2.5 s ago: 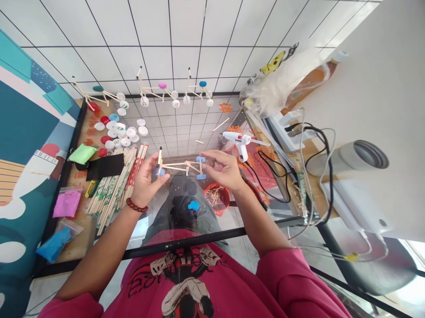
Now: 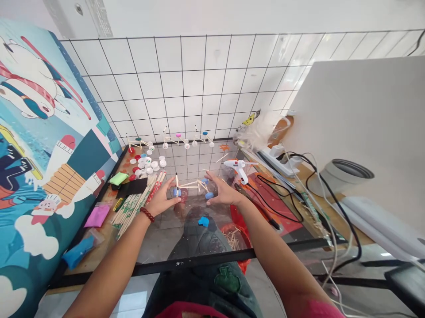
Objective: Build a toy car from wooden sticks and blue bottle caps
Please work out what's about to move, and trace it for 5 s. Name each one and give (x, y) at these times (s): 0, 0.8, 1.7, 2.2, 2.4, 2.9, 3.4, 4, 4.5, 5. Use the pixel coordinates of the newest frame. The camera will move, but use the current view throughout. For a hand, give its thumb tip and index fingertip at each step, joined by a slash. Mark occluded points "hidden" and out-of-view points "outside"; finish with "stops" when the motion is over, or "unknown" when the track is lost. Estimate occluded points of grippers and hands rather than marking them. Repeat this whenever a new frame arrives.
left hand: (180, 198)/(176, 177) (181, 199)/(175, 176) (183, 201)/(179, 183) (183, 201)/(178, 182) (183, 201)/(178, 182) (184, 199)/(179, 183) (184, 192)/(177, 175) (195, 182)/(191, 185) stops
right hand: (207, 205)/(205, 171) (213, 204)/(211, 170) (211, 203)/(210, 172) (211, 203)/(210, 171) (212, 203)/(212, 170) (208, 194)/(207, 177) (206, 186)/(206, 184) (205, 185)/(203, 187) (204, 186)/(202, 187) (204, 187)/(203, 178)

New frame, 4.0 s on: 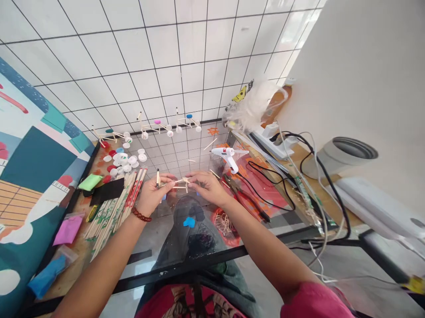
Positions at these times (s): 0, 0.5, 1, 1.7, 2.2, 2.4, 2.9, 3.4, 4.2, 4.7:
wooden stick toy vehicle with blue cap wheels: (177, 184) (177, 185) (178, 183) (180, 186) (177, 187) (177, 188) (174, 188) (174, 188) (175, 188) (172, 196)
left hand: (175, 182)/(172, 185) (175, 181)/(172, 186) (176, 183)/(171, 182) (167, 204)/(152, 175) (166, 207)/(151, 176) (166, 204)/(153, 176) (164, 201)/(155, 179) (165, 202)/(155, 178) (166, 205)/(154, 177) (143, 229)/(136, 207)
right hand: (188, 184)/(185, 185) (187, 185)/(185, 186) (187, 186)/(185, 174) (204, 195)/(199, 161) (203, 201)/(201, 162) (201, 200)/(199, 163) (197, 200)/(196, 164) (196, 201)/(196, 165) (199, 202)/(198, 162) (190, 229)/(188, 216)

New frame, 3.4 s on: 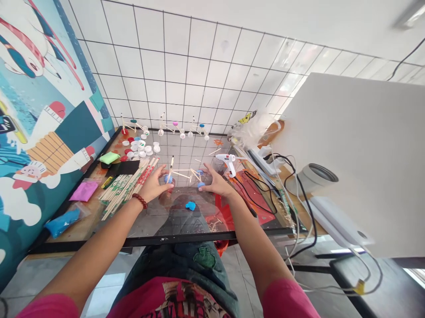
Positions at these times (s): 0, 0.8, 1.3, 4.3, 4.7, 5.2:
left hand: (173, 185)/(167, 165) (173, 187)/(167, 163) (160, 193)/(156, 178) (176, 170)/(172, 163) (178, 180)/(170, 166) (175, 182)/(170, 169)
right hand: (199, 190)/(202, 162) (201, 191)/(205, 160) (192, 209)/(191, 198) (199, 177)/(204, 176) (199, 179)/(200, 180) (195, 179)/(195, 177)

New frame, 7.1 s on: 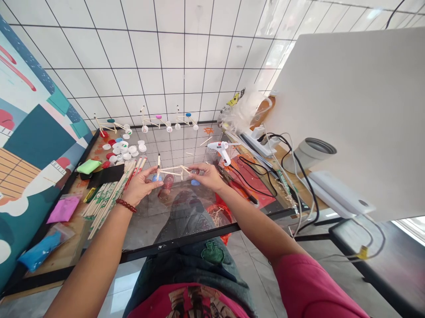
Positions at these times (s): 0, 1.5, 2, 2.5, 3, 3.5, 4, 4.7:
wooden stick toy vehicle with blue cap wheels: (175, 171) (174, 173) (174, 172) (174, 174) (177, 176) (177, 176) (180, 176) (182, 177)
right hand: (187, 175)/(186, 170) (192, 191)/(189, 162) (193, 191)/(189, 163) (193, 192)/(190, 163) (198, 189)/(191, 165) (198, 190)/(192, 164) stops

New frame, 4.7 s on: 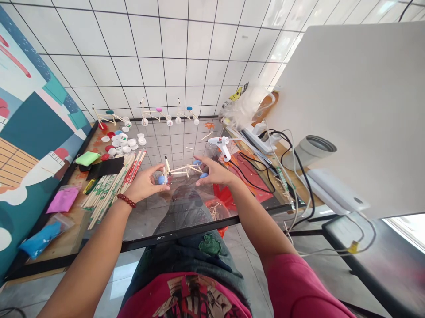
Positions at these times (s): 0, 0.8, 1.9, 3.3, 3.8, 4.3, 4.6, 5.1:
wooden stick toy vehicle with blue cap wheels: (182, 171) (180, 170) (175, 168) (174, 168) (171, 171) (170, 169) (170, 170) (171, 173)
small lump of blue clay: hidden hidden hidden hidden hidden (192, 215) (204, 206) (187, 200)
left hand: (169, 187)/(165, 168) (168, 184)/(164, 173) (168, 166)/(160, 174) (164, 170)/(157, 162) (172, 192)/(175, 187) (176, 165)/(176, 172) (207, 216)/(213, 213) (179, 188)/(188, 185)
right hand: (195, 186)/(193, 157) (193, 171)/(195, 172) (188, 170)/(185, 172) (187, 171)/(186, 172) (186, 173)/(185, 173) (186, 175)/(185, 176) stops

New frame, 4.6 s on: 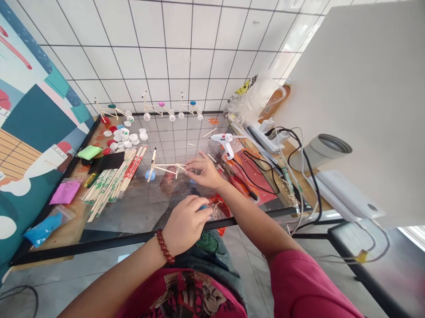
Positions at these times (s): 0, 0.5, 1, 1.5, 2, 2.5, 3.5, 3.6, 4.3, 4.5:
small lump of blue clay: (203, 207) (187, 199) stops
left hand: (205, 217)/(212, 215) (177, 188)/(187, 184) (168, 172)/(175, 166) (166, 173)/(174, 167) (167, 173)/(173, 169) (168, 171)/(174, 169) (167, 179)/(170, 174) (154, 178)/(154, 172) (157, 163)/(159, 157) (158, 164)/(160, 157)
right hand: (186, 175)/(184, 175) (186, 175)/(185, 176) (186, 175)/(185, 176) (186, 171)/(183, 174) (184, 173)/(183, 173) (184, 173)/(182, 169) (184, 170)/(182, 167) (184, 170)/(182, 168) (178, 169)/(179, 167) (179, 167)/(179, 164)

